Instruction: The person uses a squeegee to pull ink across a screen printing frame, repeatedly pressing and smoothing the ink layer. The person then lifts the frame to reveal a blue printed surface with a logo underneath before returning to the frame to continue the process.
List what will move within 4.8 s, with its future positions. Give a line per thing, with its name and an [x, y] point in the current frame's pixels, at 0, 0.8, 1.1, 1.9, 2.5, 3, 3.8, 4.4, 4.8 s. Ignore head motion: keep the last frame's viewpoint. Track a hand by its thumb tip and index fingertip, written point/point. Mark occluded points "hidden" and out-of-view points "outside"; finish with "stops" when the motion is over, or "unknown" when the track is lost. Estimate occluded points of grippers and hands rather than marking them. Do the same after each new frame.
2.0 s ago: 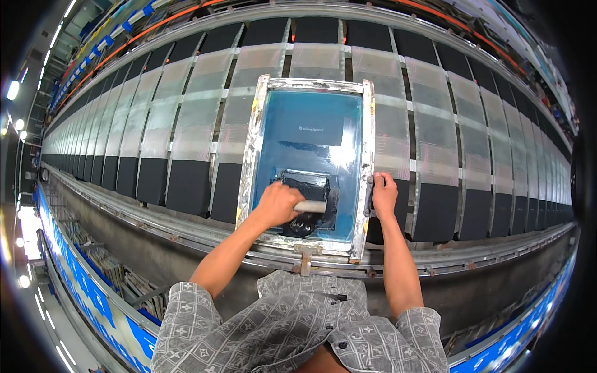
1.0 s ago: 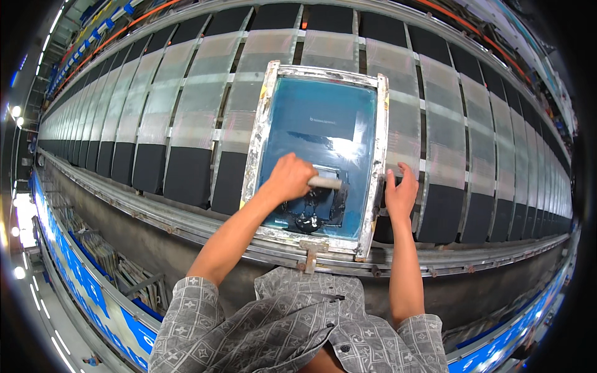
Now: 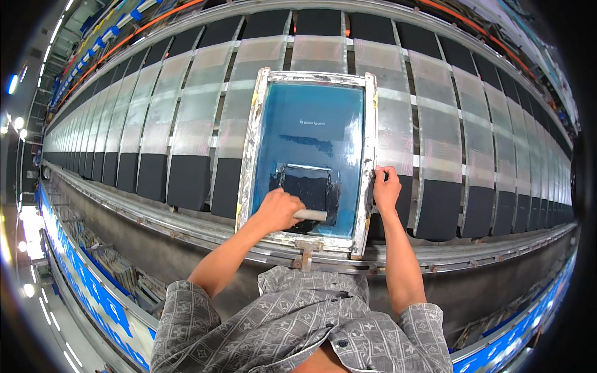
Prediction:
metal screen printing frame with blue mesh: [310, 158] [308, 158] [306, 156] [245, 147] [247, 150] [246, 149] [198, 147] stops
small squeegee: [307, 214] [310, 210] [307, 197] [231, 205] [238, 209] [237, 193] [187, 182] [187, 200] [187, 186]
left hand: [297, 218]/[300, 210] [296, 213]/[302, 206] [293, 210]/[304, 194] [226, 210]/[230, 203] [228, 209]/[235, 201] [224, 203]/[233, 188] [181, 185]/[184, 181] [181, 200]/[187, 194] [181, 191]/[187, 182]
right hand: [378, 167]/[381, 172] [334, 207]/[342, 198] [379, 166]/[383, 170] [308, 160]/[312, 164] [311, 161]/[316, 162] [308, 156]/[312, 159] [244, 155]/[248, 155] [249, 155]/[255, 157] [245, 152]/[251, 154]

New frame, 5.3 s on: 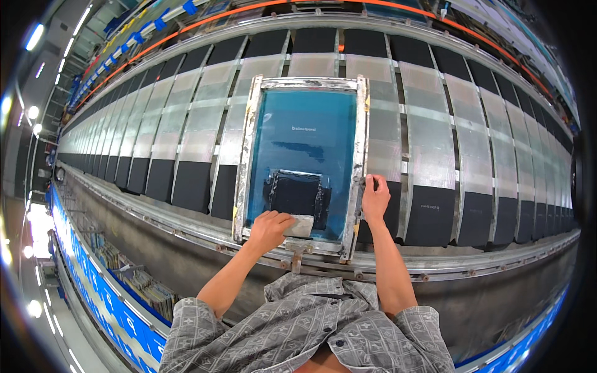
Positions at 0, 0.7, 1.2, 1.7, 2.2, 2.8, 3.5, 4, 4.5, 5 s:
metal screen printing frame with blue mesh: [302, 163] [303, 165] [301, 165] [240, 157] [246, 162] [247, 162] [199, 152] [204, 157] [202, 158] [172, 154]
small squeegee: [295, 225] [298, 221] [296, 211] [236, 213] [245, 177] [242, 185] [193, 205] [201, 189] [201, 176] [169, 192]
left hand: [283, 232]/[293, 221] [288, 222]/[295, 215] [284, 217]/[297, 206] [229, 221]/[235, 210] [237, 183]/[243, 176] [231, 192]/[240, 183] [189, 209]/[191, 202] [194, 192]/[198, 187] [194, 184]/[199, 175] [167, 197]/[168, 190]
right hand: [371, 176]/[371, 177] [370, 176]/[371, 179] [370, 172]/[371, 174] [305, 168]/[308, 170] [308, 171]/[312, 174] [306, 167]/[311, 170] [248, 163]/[253, 166] [251, 163]/[257, 167] [250, 160]/[257, 163] [210, 157]/[216, 160]

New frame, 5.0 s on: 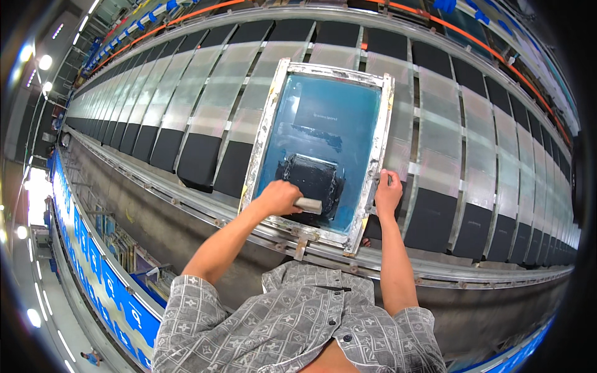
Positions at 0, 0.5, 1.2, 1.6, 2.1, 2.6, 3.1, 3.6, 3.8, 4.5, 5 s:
metal screen printing frame with blue mesh: [318, 152] [311, 152] [313, 152] [311, 151] [255, 136] [249, 136] [249, 136] [252, 138] [231, 130] [216, 134] [216, 134]
small squeegee: [303, 204] [293, 199] [301, 195] [297, 205] [243, 192] [254, 151] [249, 181] [241, 184] [220, 184] [213, 140] [207, 152]
left hand: [298, 211]/[299, 201] [293, 207]/[293, 196] [290, 194]/[296, 189] [285, 206]/[297, 197] [234, 195]/[242, 188] [248, 152]/[250, 147] [238, 182]/[244, 177] [232, 188]/[241, 178] [211, 188]/[217, 179] [207, 143]/[210, 139] [200, 155]/[204, 150]
right hand: [385, 171]/[384, 173] [376, 170]/[377, 175] [376, 171]/[376, 176] [378, 165]/[380, 168] [319, 155]/[322, 159] [304, 151]/[309, 150] [174, 208]/[189, 200] [318, 150]/[323, 153] [290, 144]/[294, 148] [263, 145]/[268, 149] [263, 144]/[268, 149]

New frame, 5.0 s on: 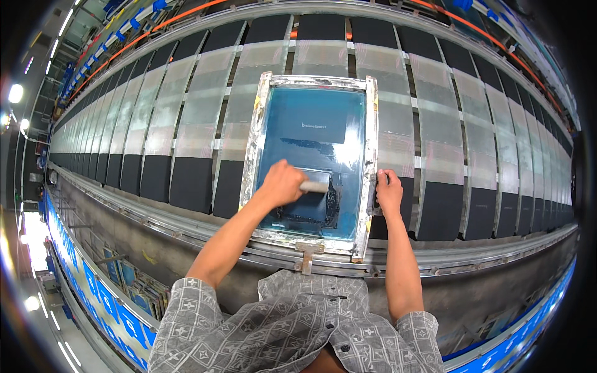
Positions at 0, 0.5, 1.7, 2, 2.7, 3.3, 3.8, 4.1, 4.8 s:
metal screen printing frame with blue mesh: [311, 161] [277, 152] [255, 155] [246, 152] [210, 151] [210, 151] [181, 147] [169, 146] [176, 149]
small squeegee: [309, 186] [274, 215] [248, 171] [241, 215] [201, 176] [201, 174] [178, 199] [164, 196] [167, 192]
left hand: [300, 192]/[305, 185] [262, 228]/[272, 211] [242, 178]/[245, 172] [229, 223]/[237, 208] [195, 182]/[198, 174] [195, 180]/[198, 176] [171, 206]/[176, 194] [157, 203]/[161, 193] [162, 192]/[165, 187]
right hand: [380, 171]/[380, 174] [351, 162]/[352, 162] [321, 164]/[323, 167] [318, 156]/[320, 159] [263, 158]/[268, 160] [264, 158]/[268, 160] [235, 151]/[238, 153] [213, 154]/[217, 157] [216, 156]/[222, 159]

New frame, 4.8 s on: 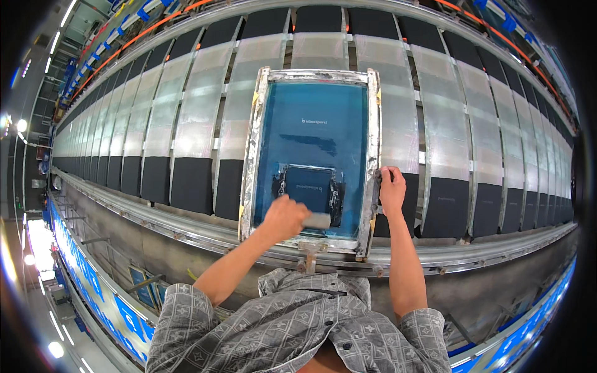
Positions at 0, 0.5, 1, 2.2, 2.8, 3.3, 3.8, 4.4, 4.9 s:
metal screen printing frame with blue mesh: [312, 158] [313, 156] [246, 150] [247, 155] [203, 153] [209, 155] [208, 154] [167, 150] [178, 154]
small squeegee: [311, 220] [310, 206] [244, 216] [243, 215] [198, 209] [200, 185] [197, 171] [163, 201] [166, 166]
left hand: [299, 221]/[306, 213] [296, 216]/[309, 201] [234, 226]/[241, 211] [231, 220]/[240, 206] [191, 211]/[195, 204] [191, 188]/[195, 183] [193, 181]/[195, 170] [158, 207]/[160, 199] [162, 171]/[162, 166]
right hand: [384, 169]/[383, 171] [386, 161]/[385, 163] [321, 161]/[322, 164] [320, 156]/[323, 159] [260, 158]/[265, 160] [259, 161]/[264, 165] [259, 156]/[264, 158] [212, 156]/[217, 159] [213, 158]/[218, 162]

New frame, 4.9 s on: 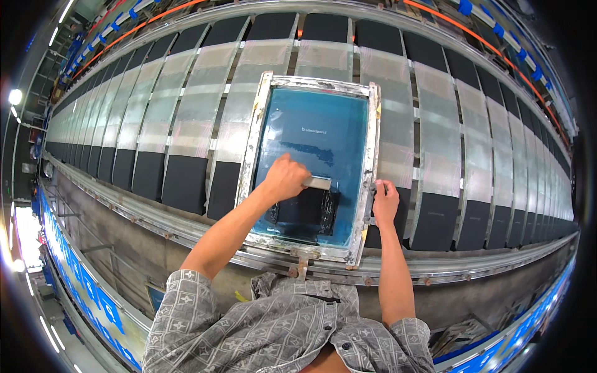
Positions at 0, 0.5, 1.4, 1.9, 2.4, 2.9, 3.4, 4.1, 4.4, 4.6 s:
metal screen printing frame with blue mesh: [310, 165] [309, 165] [250, 149] [251, 155] [248, 156] [192, 139] [197, 141] [200, 131] stops
small squeegee: [312, 182] [310, 183] [234, 217] [241, 193] [239, 185] [183, 199] [169, 199] [158, 201] stops
left hand: [301, 188]/[304, 182] [300, 190]/[305, 182] [225, 219]/[230, 211] [230, 195]/[238, 191] [228, 193]/[236, 184] [176, 206]/[180, 196] [163, 205]/[168, 195] [157, 206]/[160, 196] stops
right hand: [379, 181]/[378, 184] [379, 179]/[378, 181] [311, 166]/[313, 169] [313, 168]/[316, 171] [314, 163]/[316, 165] [241, 153]/[246, 154] [226, 157]/[229, 157] [216, 158]/[222, 155] stops

